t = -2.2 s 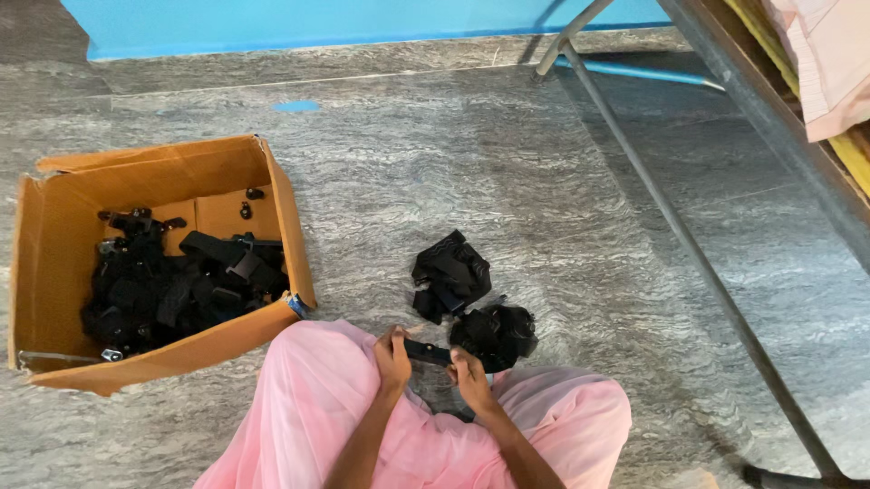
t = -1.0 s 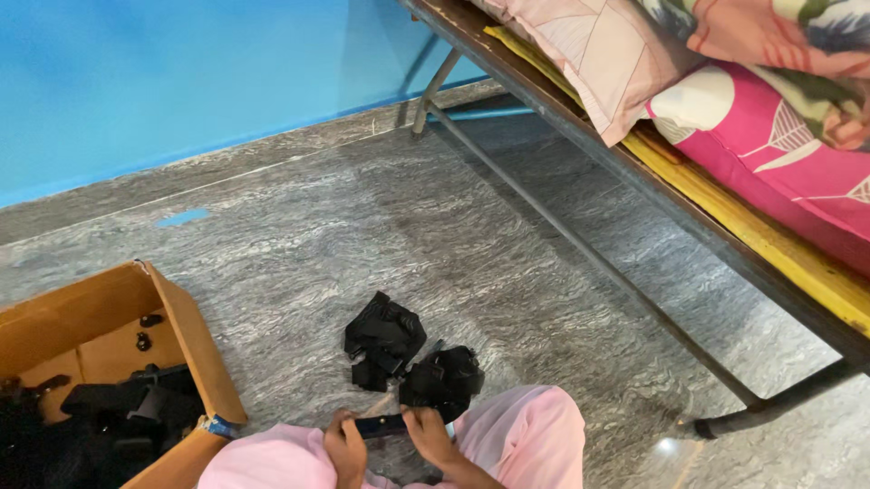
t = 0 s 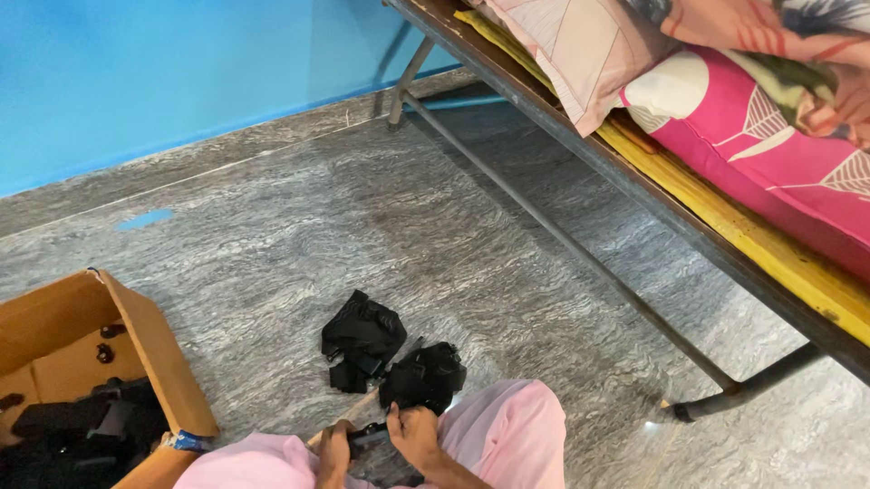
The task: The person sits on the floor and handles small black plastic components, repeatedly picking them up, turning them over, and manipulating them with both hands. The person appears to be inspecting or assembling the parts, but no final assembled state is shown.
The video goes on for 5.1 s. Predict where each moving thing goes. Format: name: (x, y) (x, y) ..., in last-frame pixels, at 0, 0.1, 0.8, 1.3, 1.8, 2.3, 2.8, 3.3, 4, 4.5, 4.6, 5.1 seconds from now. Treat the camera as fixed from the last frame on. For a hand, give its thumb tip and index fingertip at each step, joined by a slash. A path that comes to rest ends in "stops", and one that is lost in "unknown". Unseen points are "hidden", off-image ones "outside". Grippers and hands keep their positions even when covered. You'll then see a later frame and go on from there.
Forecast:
black plastic phone clamp: (370, 435) (365, 443) (345, 426) (329, 426) (320, 424) (323, 422) (322, 424) (324, 421) (319, 425) (317, 425) (319, 425) (324, 430)
left hand: (345, 419)/(356, 429) (346, 421)/(356, 432) (321, 419)/(334, 427) (289, 420)/(301, 423) (279, 425)/(290, 421) (282, 420)/(291, 424) (279, 420)/(289, 425) (279, 419)/(289, 425) (277, 422)/(287, 427) (274, 424)/(285, 427) (275, 424)/(286, 429) (281, 426)/(293, 431)
right hand: (388, 408)/(399, 429) (380, 417)/(394, 430) (379, 406)/(372, 406) (365, 408)/(364, 409) (360, 401)/(357, 403) (355, 404)/(352, 397) (355, 406)/(353, 387) (355, 400)/(352, 412) (354, 414)/(349, 405) (354, 411)/(351, 400) (354, 411)/(350, 406) (355, 417)/(352, 413)

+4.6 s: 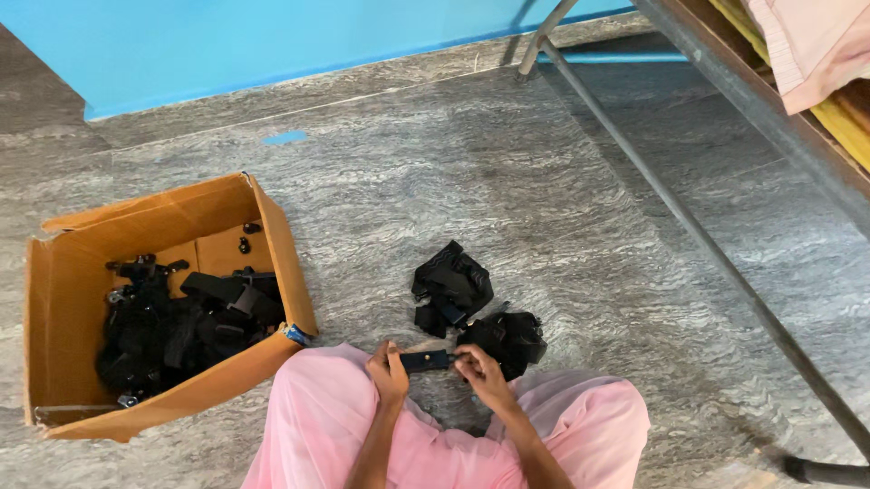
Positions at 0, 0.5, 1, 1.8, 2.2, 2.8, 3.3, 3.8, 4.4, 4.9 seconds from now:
right hand: (460, 359)/(457, 354) (459, 365)/(457, 361) (452, 370)/(452, 361) (461, 354)/(469, 377) (459, 359)/(462, 368) (456, 358)/(457, 374) (454, 369)/(453, 363) (461, 354)/(465, 371) (459, 355)/(453, 357) (454, 364)/(457, 354)

